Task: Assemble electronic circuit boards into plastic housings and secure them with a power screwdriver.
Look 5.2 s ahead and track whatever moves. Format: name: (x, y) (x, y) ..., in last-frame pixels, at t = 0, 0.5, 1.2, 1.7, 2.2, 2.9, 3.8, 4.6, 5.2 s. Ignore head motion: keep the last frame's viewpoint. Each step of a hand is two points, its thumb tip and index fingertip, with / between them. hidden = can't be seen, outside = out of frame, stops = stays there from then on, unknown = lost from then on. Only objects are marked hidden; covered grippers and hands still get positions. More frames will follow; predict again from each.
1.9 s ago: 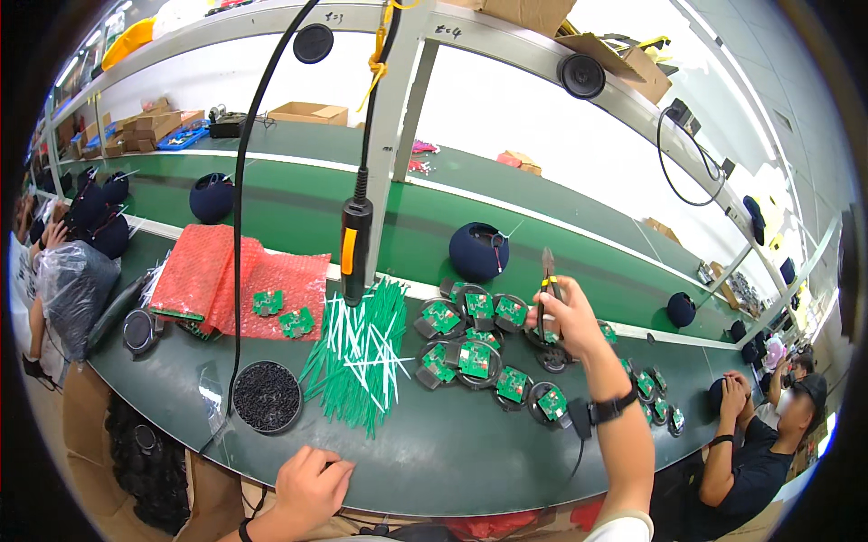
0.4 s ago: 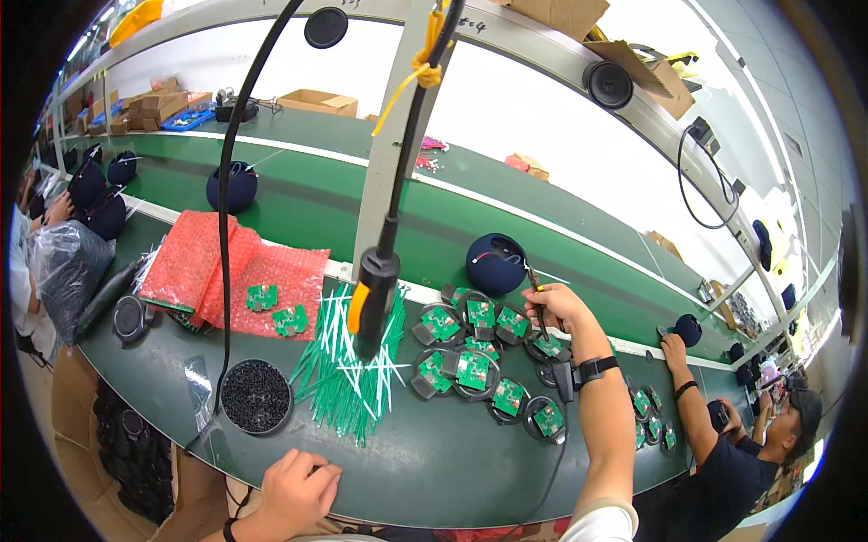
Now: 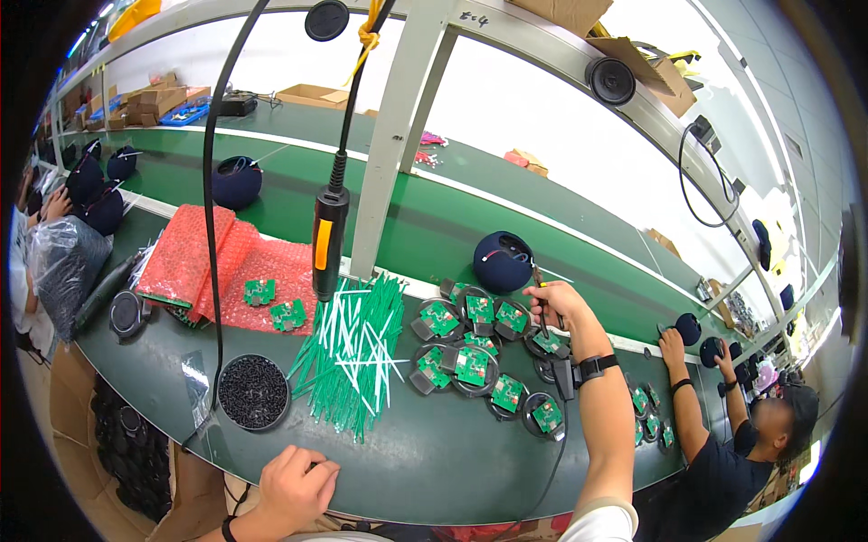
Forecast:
yellow and black cutting pliers: (540, 286) (574, 288) (552, 309) (544, 321) (513, 324) (379, 305) (335, 193) (341, 193) (384, 195)
white zip tie tail: (551, 272) hidden hidden hidden (507, 330) hidden hidden hidden hidden
white zip tie tail: (270, 153) (270, 153) (270, 153) (270, 153) (270, 153) (270, 153) (270, 153) (291, 169) (341, 210)
left hand: (332, 475)/(333, 470) (331, 475)/(333, 471) (332, 474)/(333, 471) (334, 472)/(332, 470) (335, 473)/(336, 468) (339, 478)/(338, 470) (339, 496)/(339, 488) (338, 496)/(340, 487) (339, 489)/(333, 484)
right hand: (529, 287)/(526, 293) (562, 300)/(565, 300) (551, 319)/(556, 312) (553, 325)/(552, 315) (521, 329)/(528, 320) (403, 315)/(408, 310) (353, 205)/(355, 207) (359, 204)/(373, 211) (398, 218)/(399, 204)

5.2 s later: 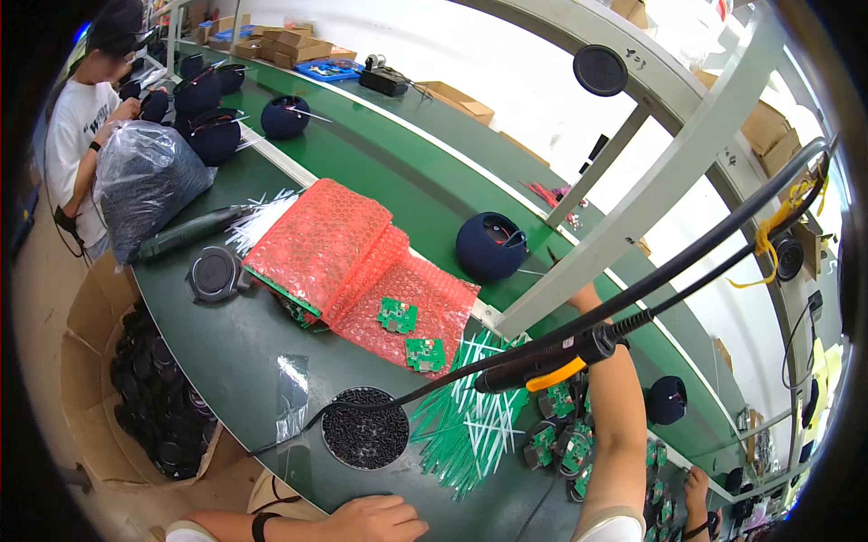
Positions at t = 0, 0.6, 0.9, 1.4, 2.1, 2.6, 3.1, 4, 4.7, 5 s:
yellow and black cutting pliers: (555, 259) (580, 307) (596, 343) (527, 360) (487, 372) stops
round black plastic housing: (216, 272) (216, 272) (216, 272) (216, 272) (216, 272) (218, 271) (330, 506) (382, 515) (395, 529) (390, 526)
green circuit board: (425, 354) (425, 354) (425, 354) (425, 354) (425, 354) (425, 354) (433, 347) (417, 480) (409, 497) (399, 495)
white zip tie tail: (532, 272) (557, 333) (576, 384) (478, 398) hidden hidden hidden hidden hidden hidden
left hand: (420, 536)/(417, 531) (422, 532)/(424, 527) (422, 528)/(418, 525) (425, 524)/(424, 519) (274, 372)/(267, 355) (204, 265)/(198, 247) (326, 489)/(328, 457) (355, 503)/(369, 471) (390, 511)/(395, 495) (377, 527)/(382, 478)
right hand: (542, 275)/(546, 261) (565, 293)/(567, 284) (577, 349)/(582, 342) (520, 355)/(528, 356) (564, 397)/(567, 396) (426, 400)/(427, 378) (441, 362)/(439, 357) (439, 479)/(442, 463) (417, 503)/(419, 481) (414, 497)/(415, 479)

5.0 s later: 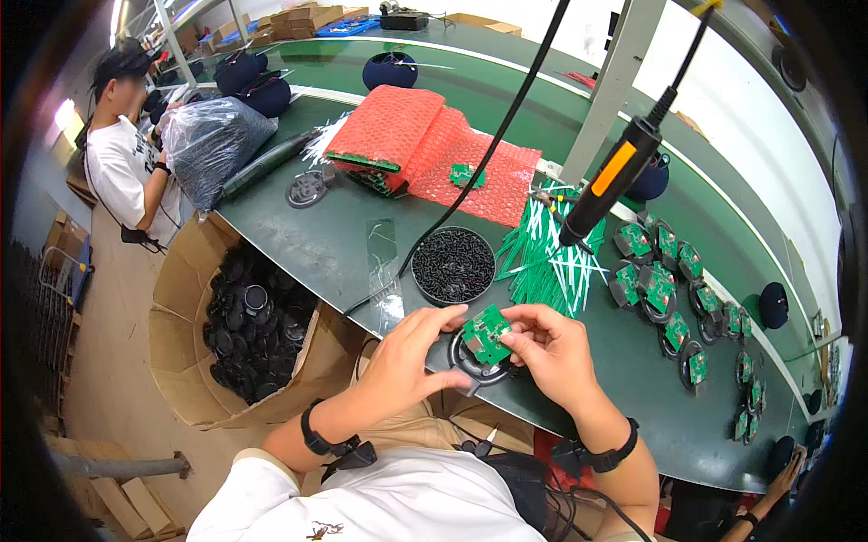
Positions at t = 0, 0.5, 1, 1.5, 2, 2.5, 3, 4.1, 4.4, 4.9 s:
round black plastic housing: (479, 359) (477, 356) (480, 332) (486, 333) (487, 330) (489, 339) (486, 336) (483, 334) (473, 343) (469, 345)
green circuit board: (487, 335) (477, 355) hidden hidden hidden hidden hidden hidden (478, 335) (472, 345)
left hand: (468, 376)/(467, 311) (447, 392)/(473, 353) (474, 341)/(474, 315) (476, 342)/(477, 316) (475, 335)/(478, 311) (472, 339)/(477, 315) (473, 337)/(474, 312) (472, 340)/(473, 316) (466, 371)/(471, 335) (463, 400)/(467, 357)
right hand: (502, 337)/(500, 316) (493, 354)/(491, 335) (496, 346)/(493, 320) (495, 345)/(494, 320) (500, 345)/(497, 319) (499, 350)/(498, 323) (502, 347)/(498, 322) (500, 346)/(491, 323) (500, 356)/(485, 334) (489, 357)/(488, 332)

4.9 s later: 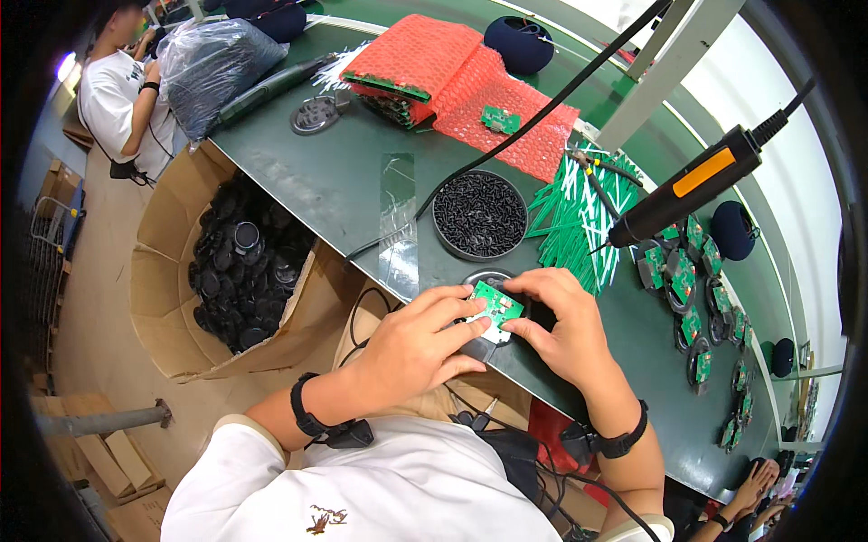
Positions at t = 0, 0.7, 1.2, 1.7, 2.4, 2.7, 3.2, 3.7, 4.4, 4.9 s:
left hand: (475, 371)/(486, 324) (329, 364)/(321, 330) (306, 350)/(296, 348) (299, 338)/(288, 328) (742, 508)/(735, 494) outside (199, 497)/(188, 494) outside outside (246, 467)/(249, 474)
right hand: (508, 325)/(511, 296) (512, 321)/(516, 293) (546, 299)/(550, 290) (704, 383)/(698, 389) outside outside outside unknown

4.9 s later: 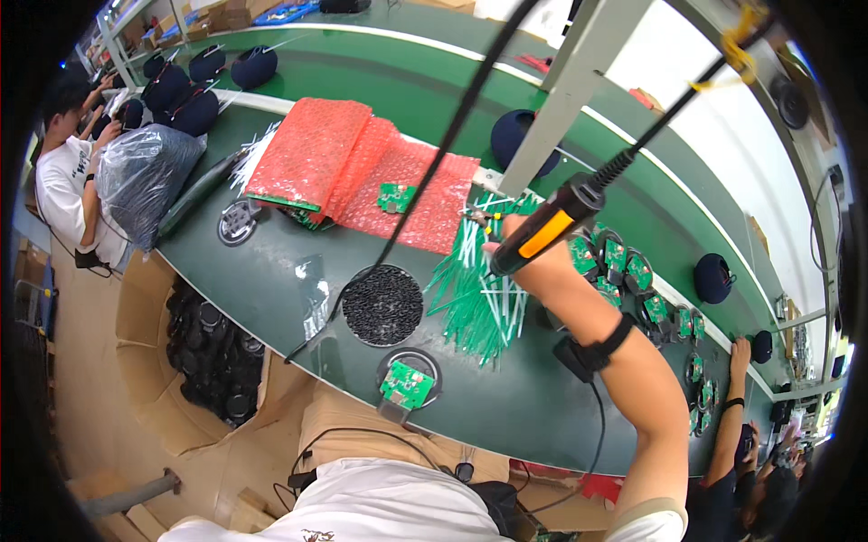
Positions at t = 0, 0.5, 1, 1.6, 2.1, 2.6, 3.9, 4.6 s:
yellow and black cutting pliers: (488, 221) (586, 185) (618, 193) (587, 161) (621, 160) (625, 432) (591, 466) (595, 463)
navy ball-shaped speaker shell: (521, 141) (521, 141) (521, 141) (553, 158) (595, 195) (579, 421) (574, 446) (577, 450)
white zip tie tail: (502, 111) (502, 111) (502, 111) hidden hidden (635, 385) (644, 422) (645, 434)
left hand: (256, 520)/(261, 525) (294, 499)/(298, 500) (318, 472)/(319, 472) (448, 469)/(453, 450) (461, 485)/(467, 467) (544, 450)/(585, 411) (608, 430)/(601, 426) (608, 434)/(603, 428)
right hand: (490, 249)/(507, 242) (602, 203)/(590, 203) (604, 200)/(603, 202) (578, 165)/(588, 161) (615, 174)/(625, 170) (609, 412)/(623, 408) (568, 460)/(584, 448) (574, 459)/(590, 445)

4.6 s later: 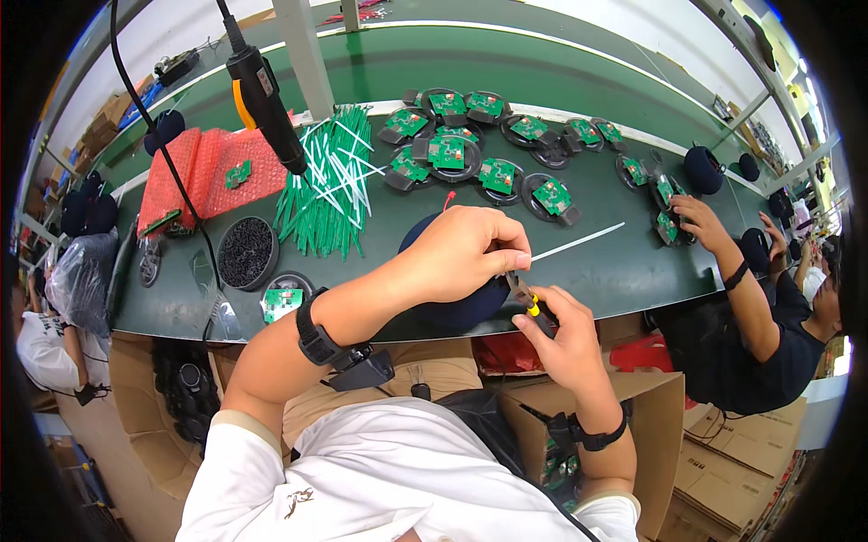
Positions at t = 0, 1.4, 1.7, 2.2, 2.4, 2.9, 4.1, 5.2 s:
yellow and black cutting pliers: (530, 304) (466, 40) (453, 46) (414, 230) (413, 239) hidden (413, 249) (494, 225)
navy ball-shaped speaker shell: (454, 282) (450, 49) (447, 52) (454, 37) stops
navy ball-shaped speaker shell: (164, 130) (164, 130) (164, 130) (164, 130) (164, 130) (164, 130) (216, 108) (381, 278)
white zip tie tail: (578, 241) (342, 260) (305, 198) hidden hidden hidden hidden hidden
left hand: (525, 262)/(518, 259) (325, 319)/(330, 311) (286, 232)/(289, 227) unknown
right hand: (518, 317)/(529, 292) (475, 68)/(473, 42) (455, 63)/(461, 44) (410, 244)/(419, 222) (415, 261)/(421, 236) (389, 262)/(399, 247) (410, 266)/(418, 249) (492, 242)/(499, 233)

